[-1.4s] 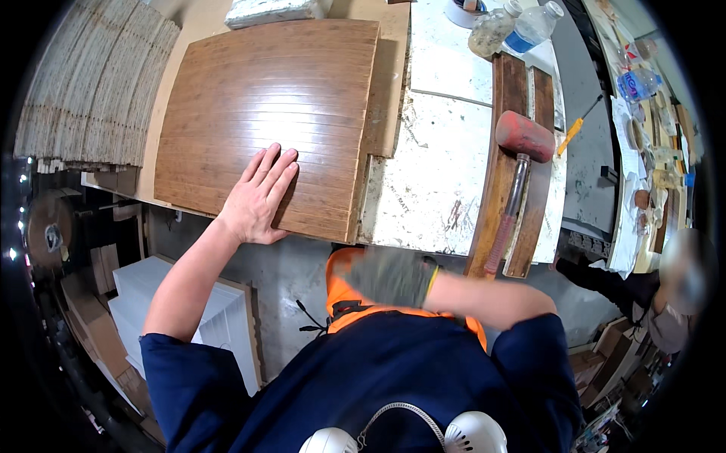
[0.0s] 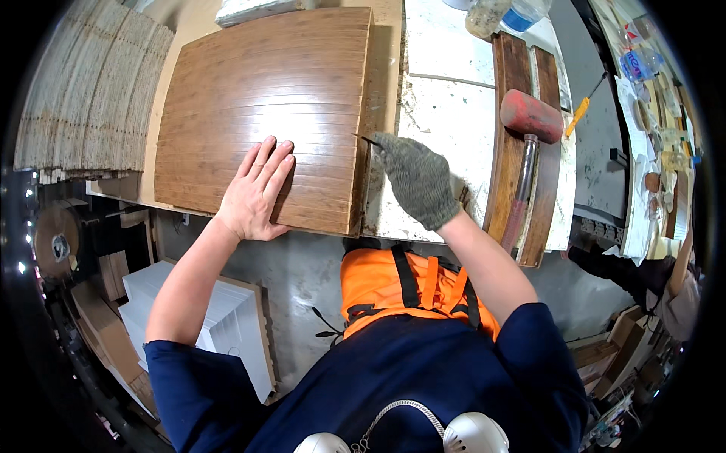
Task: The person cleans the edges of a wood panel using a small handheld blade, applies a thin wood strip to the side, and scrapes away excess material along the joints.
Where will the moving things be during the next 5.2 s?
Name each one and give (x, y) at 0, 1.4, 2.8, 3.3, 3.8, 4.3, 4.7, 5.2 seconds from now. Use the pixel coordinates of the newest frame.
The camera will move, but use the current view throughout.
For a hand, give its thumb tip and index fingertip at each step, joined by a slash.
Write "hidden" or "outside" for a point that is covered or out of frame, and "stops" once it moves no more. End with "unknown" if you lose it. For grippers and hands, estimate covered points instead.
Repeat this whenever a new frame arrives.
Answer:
small dark metal blade: (369, 140) (339, 210) (334, 209) (333, 207) (336, 207) (339, 203) (376, 181) (377, 181)
left hand: (287, 224)/(293, 155) (339, 240)/(314, 218) (334, 211)/(330, 217) (336, 210)/(330, 216) (335, 209)/(330, 215) (338, 208)/(328, 215) (352, 216)/(332, 215) (338, 189)/(326, 197)
right hand: (387, 158)/(375, 140) (355, 225)/(353, 196) (352, 225)/(347, 197) (352, 223)/(347, 194) (357, 225)/(350, 195) (358, 217)/(352, 194) (371, 202)/(371, 187) (373, 199)/(375, 189)

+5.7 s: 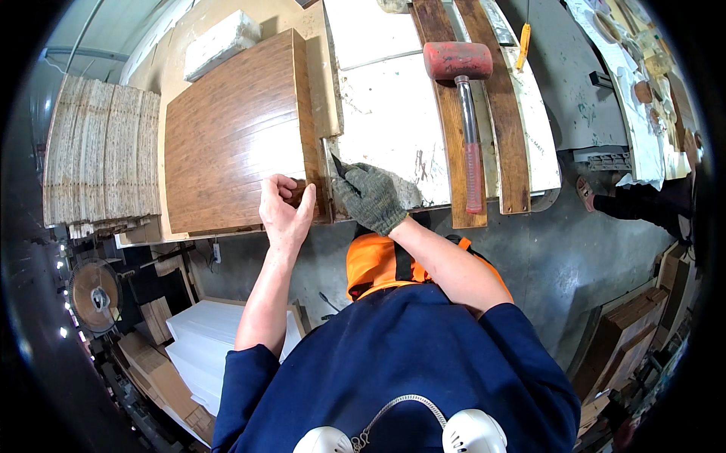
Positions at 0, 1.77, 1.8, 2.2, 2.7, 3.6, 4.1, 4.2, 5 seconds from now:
small dark metal blade: (340, 169) (351, 165) (354, 163) (361, 166) (362, 171) (349, 149) (325, 63) (324, 64) (320, 29)
left hand: (303, 183)/(289, 183) (313, 197)/(302, 186) (313, 195)/(302, 183) (298, 61)/(274, 44) (302, 38)/(297, 40) (254, 61)/(251, 47) (271, 53)/(271, 50) stops
right hand: (339, 184)/(339, 176) (345, 181)/(349, 174) (347, 178)/(350, 169) (356, 178)/(359, 163) (358, 180)/(360, 162) (351, 165)/(349, 142) (337, 67)/(335, 58) (333, 66)/(334, 60) (332, 51)/(340, 54)

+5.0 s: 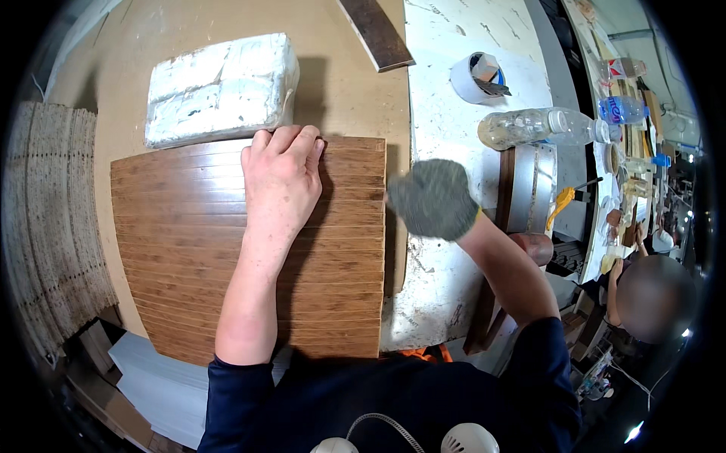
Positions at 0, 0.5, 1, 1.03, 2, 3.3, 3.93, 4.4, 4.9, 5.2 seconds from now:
small dark metal blade: (395, 121) (392, 80) (390, 118) (394, 122) hidden (468, 301) (518, 277) (523, 295) stops
left hand: (317, 142)/(316, 133) (310, 142)/(309, 133) (309, 144)/(308, 134) (310, 144)/(309, 134) (308, 143)/(306, 134) (313, 181)/(294, 142) (312, 353)/(316, 323) stops
right hand: (403, 166)/(407, 169) (395, 107)/(403, 113) (397, 126)/(393, 117) (400, 135)/(395, 123) (390, 184)/(379, 154) (479, 311)/(482, 298) (520, 286)/(524, 277) (343, 343)/(371, 300) (337, 312)/(376, 273) (331, 249)/(377, 203)

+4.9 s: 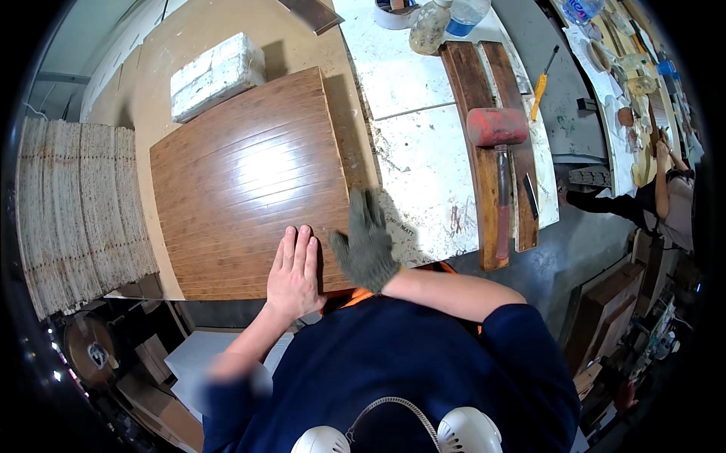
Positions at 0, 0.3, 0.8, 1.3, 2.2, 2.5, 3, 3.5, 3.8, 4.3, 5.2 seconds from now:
left hand: (324, 288)/(311, 238) (324, 288)/(311, 238) (331, 292)/(308, 238) (362, 261)/(337, 275) (346, 219)/(320, 237) (345, 213)/(320, 236) (342, 211)/(316, 233) (336, 183)/(311, 202) (329, 160)/(302, 178) (326, 122)/(301, 139) (316, 86)/(286, 86)
right hand: (329, 228)/(358, 184) (311, 164)/(344, 124) (430, 231)/(431, 211) (422, 259)/(420, 239) (420, 214)/(416, 200) stops

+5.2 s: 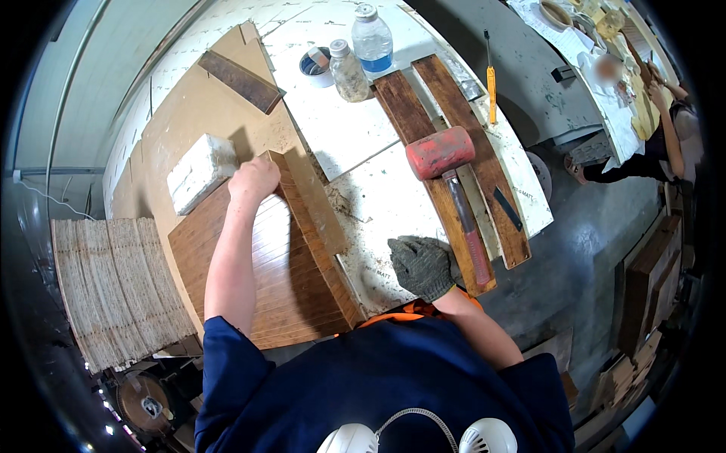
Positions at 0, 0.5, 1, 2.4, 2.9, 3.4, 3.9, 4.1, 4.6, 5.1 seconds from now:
small dark metal blade: (507, 210) (507, 210) (507, 210) (507, 210) (507, 210) (507, 210) (528, 186) (442, 208) (291, 252) (287, 243)
left hand: (280, 161)/(260, 165) (259, 130)/(258, 145) (279, 153)/(263, 161) (304, 217)/(291, 224) (305, 220)/(292, 223) (310, 215)/(295, 221) (309, 212)/(300, 219) (306, 213)/(298, 220) (255, 166)/(240, 154) (272, 159)/(265, 155)
right hand: (398, 256)/(394, 244) (397, 256)/(393, 243) (395, 255)/(392, 242) (399, 247)/(394, 236) (509, 222)/(521, 205) (522, 198)/(531, 187) (539, 187)/(543, 179) (484, 197)/(486, 183) (344, 240)/(344, 227) (343, 241)/(338, 223)

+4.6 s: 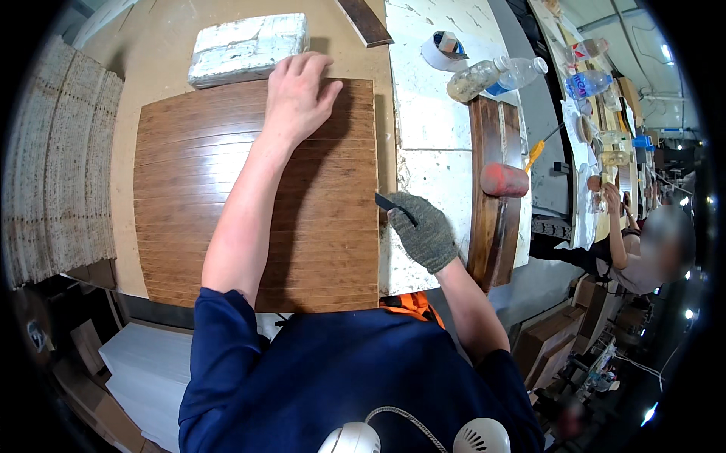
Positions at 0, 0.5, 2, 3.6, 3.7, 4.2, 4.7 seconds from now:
small dark metal blade: (388, 205) (381, 193) (379, 189) (372, 179) (372, 179) (378, 190) (379, 185)
left hand: (335, 85)/(326, 62) (347, 90)/(337, 81) stops
right hand: (391, 212)/(391, 198) (385, 212)/(385, 192) (385, 215)/(387, 196) (376, 205)/(384, 192) (378, 205)/(383, 189) (384, 217)/(389, 199) (386, 212)/(387, 197)

